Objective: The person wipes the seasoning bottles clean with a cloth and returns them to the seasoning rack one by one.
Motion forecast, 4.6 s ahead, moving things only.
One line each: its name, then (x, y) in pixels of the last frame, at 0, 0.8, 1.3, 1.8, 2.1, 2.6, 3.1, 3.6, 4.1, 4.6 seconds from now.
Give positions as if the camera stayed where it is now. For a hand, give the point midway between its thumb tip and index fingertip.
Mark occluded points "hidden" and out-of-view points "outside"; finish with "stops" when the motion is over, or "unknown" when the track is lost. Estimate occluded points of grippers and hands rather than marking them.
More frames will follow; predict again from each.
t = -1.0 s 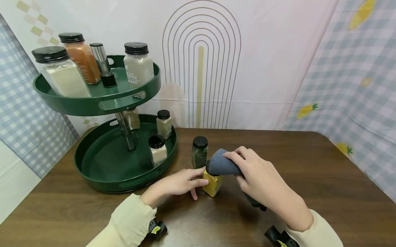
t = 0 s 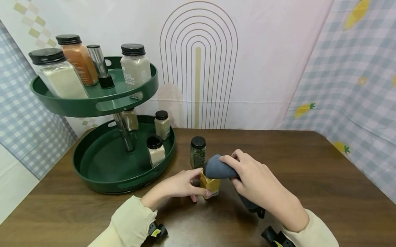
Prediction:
blue-gray cloth: (221, 168) (222, 165) (233, 161) (220, 164) (221, 163) (219, 161) (219, 164) (233, 166) (214, 167) (218, 167)
right hand: (227, 168) (230, 166) (241, 161) (228, 164) (228, 164) (227, 161) (227, 164) (240, 163) (221, 167) (226, 164)

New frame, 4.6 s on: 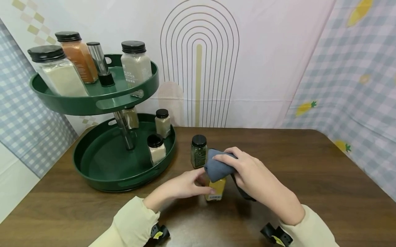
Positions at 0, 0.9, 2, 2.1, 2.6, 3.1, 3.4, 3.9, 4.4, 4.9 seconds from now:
blue-gray cloth: (219, 166) (213, 172) (220, 175) (222, 175) (232, 172) (232, 158) (220, 172) (232, 165) (220, 170) (222, 167)
right hand: (227, 163) (223, 169) (227, 172) (230, 172) (237, 170) (239, 159) (226, 169) (237, 162) (227, 164) (228, 165)

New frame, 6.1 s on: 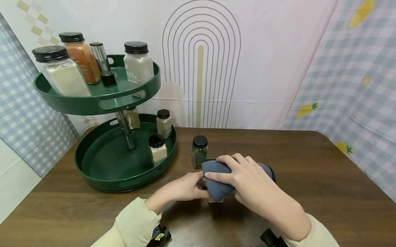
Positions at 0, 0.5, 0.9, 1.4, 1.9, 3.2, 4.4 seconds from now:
yellow spice bottle with black lid: (215, 200) (217, 184) (217, 184) (214, 187) (217, 178) (211, 174) (214, 178)
blue-gray cloth: (218, 180) (239, 178) (238, 161) (225, 179) (241, 158) (232, 187) (235, 187)
left hand: (216, 186) (217, 188) (217, 188) (218, 185) (217, 177) (211, 169) (215, 175)
right hand: (223, 179) (243, 177) (244, 161) (234, 175) (248, 156) (238, 182) (242, 184)

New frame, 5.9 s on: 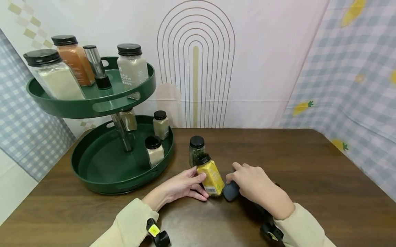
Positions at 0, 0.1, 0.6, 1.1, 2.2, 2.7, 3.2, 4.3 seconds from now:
blue-gray cloth: (231, 190) (233, 186) (209, 165) (215, 176) (221, 165) (221, 177) (221, 194) (214, 186)
right hand: (236, 183) (238, 177) (216, 164) (221, 179) (228, 165) (226, 179) (228, 192) (221, 187)

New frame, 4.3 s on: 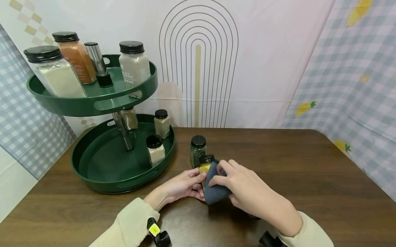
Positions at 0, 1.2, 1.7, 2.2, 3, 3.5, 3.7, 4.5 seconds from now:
blue-gray cloth: (216, 186) (221, 171) (219, 193) (220, 203) (227, 169) (222, 187) (222, 199) (229, 167)
right hand: (223, 187) (225, 172) (226, 191) (227, 200) (231, 171) (228, 185) (229, 195) (235, 168)

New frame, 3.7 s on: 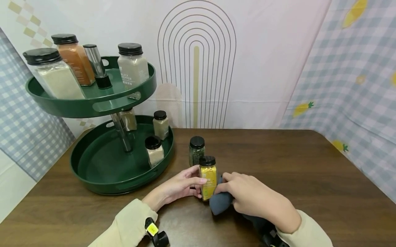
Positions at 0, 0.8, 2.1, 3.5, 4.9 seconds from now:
blue-gray cloth: (221, 199) (227, 167) (224, 203) (221, 202) (224, 204)
right hand: (227, 196) (234, 168) (229, 198) (228, 196) (229, 200)

